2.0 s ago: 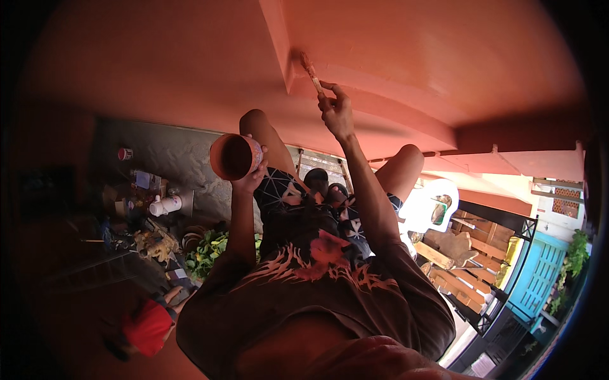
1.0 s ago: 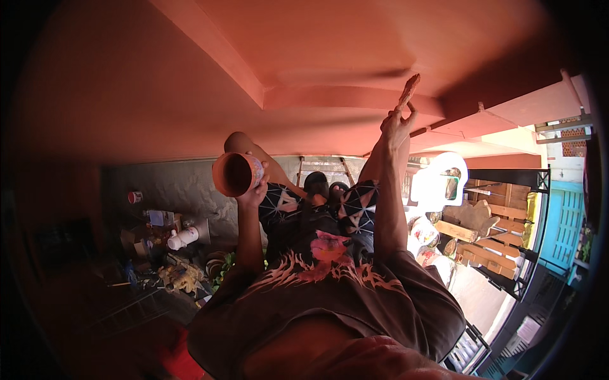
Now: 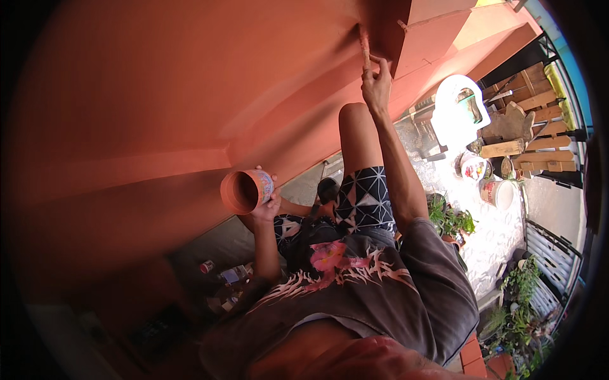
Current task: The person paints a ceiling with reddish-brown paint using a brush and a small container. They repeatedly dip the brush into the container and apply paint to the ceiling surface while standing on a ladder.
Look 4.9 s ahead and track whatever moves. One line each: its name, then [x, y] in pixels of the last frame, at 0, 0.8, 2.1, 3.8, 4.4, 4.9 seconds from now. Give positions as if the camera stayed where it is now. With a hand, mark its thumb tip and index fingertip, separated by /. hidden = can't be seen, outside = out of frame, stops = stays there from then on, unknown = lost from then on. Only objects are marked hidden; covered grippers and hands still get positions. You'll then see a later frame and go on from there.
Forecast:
wooden-handled paintbrush: [365, 49] [383, 47] [342, 59] [268, 108] [282, 116] [270, 115]
small round paint container: [246, 191] [242, 191] [244, 197] [251, 207] [247, 192] [262, 174]
left hand: [242, 182]/[259, 165] [242, 183]/[255, 166] [240, 192]/[253, 172] [239, 203]/[252, 182] [231, 196]/[244, 174] [243, 187]/[260, 170]
right hand: [364, 66]/[367, 60] [382, 58]/[382, 53] [352, 68]/[349, 64] [288, 122]/[287, 111] [300, 115]/[292, 106] [286, 110]/[277, 105]

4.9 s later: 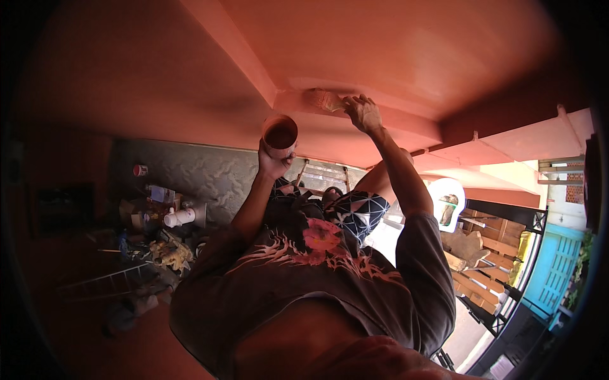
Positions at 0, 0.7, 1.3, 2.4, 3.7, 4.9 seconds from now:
small round paint container: [280, 136] [300, 137] [303, 96] [301, 101] [301, 101] hidden
left hand: [263, 135]/[289, 133] [272, 127]/[298, 126] [283, 141]/[303, 151] [298, 232]/[301, 221] [310, 235]/[305, 229] [313, 232]/[310, 227]
right hand: [346, 109]/[344, 100] [289, 154]/[299, 117] [291, 107]/[304, 83] [396, 175]/[406, 172] [382, 196]/[385, 199] [362, 228]/[354, 236]

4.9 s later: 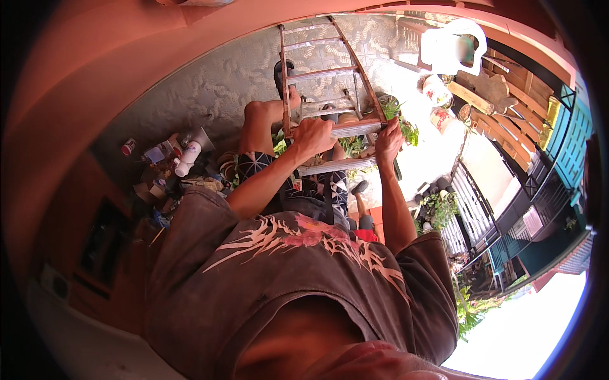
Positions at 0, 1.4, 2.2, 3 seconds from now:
left hand: [334, 138]/[327, 130] [327, 122]/[325, 105] [320, 131]/[317, 118] [312, 132]/[297, 128]
right hand: [396, 118]/[387, 126] [390, 113]/[383, 117] [403, 104]/[402, 99] [419, 112]/[409, 90]

